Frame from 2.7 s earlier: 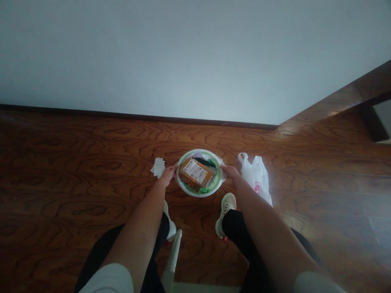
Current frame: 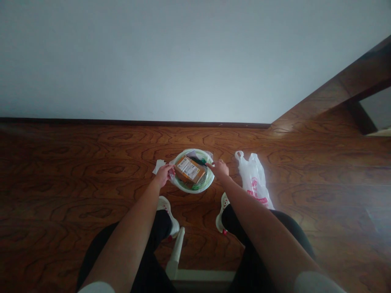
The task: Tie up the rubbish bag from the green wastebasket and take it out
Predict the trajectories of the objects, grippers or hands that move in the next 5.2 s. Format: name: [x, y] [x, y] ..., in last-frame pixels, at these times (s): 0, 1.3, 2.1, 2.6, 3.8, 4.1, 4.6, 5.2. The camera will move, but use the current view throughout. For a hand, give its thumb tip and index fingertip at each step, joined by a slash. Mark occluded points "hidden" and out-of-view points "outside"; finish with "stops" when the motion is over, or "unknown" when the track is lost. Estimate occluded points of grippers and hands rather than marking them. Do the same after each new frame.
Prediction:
filled translucent rubbish bag: [192, 170] [193, 170] [194, 165] [201, 184] [203, 190] [200, 197] [203, 197] [200, 189]
left hand: [173, 165]/[174, 167] [172, 163]/[170, 155] [172, 143]/[167, 121] [190, 147]/[191, 123] [195, 161]/[195, 156] [191, 159]/[189, 160] [201, 177]/[196, 160] [193, 169]/[192, 166]
right hand: [206, 164]/[212, 166] [213, 156]/[212, 158] [219, 137]/[211, 126] [204, 140]/[203, 135] [197, 163]/[197, 163] [198, 162]/[196, 158] [200, 167]/[199, 168] [201, 167]/[192, 170]

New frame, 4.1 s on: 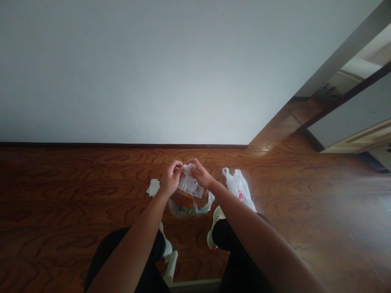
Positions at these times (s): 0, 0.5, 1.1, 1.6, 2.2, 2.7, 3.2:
filled translucent rubbish bag: [191, 193] [194, 193] [192, 190] [193, 188] [188, 184] [185, 176] [188, 178]
left hand: [185, 165]/[183, 167] [192, 179]/[188, 167] [186, 174]/[185, 173] [185, 174]/[187, 175] [178, 169]/[178, 170] [171, 169]/[171, 171] [168, 169]/[167, 171]
right hand: [189, 167]/[188, 166] [191, 169]/[190, 172] [192, 174]/[185, 176] [189, 174]/[183, 175] [189, 169]/[187, 171] [191, 164]/[190, 166] [200, 162]/[200, 166]

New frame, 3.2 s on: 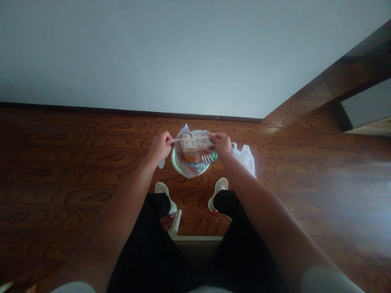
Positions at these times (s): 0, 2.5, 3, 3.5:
filled translucent rubbish bag: [194, 151] [212, 133] stops
left hand: [173, 140]/[172, 143] [163, 144]/[164, 145] unknown

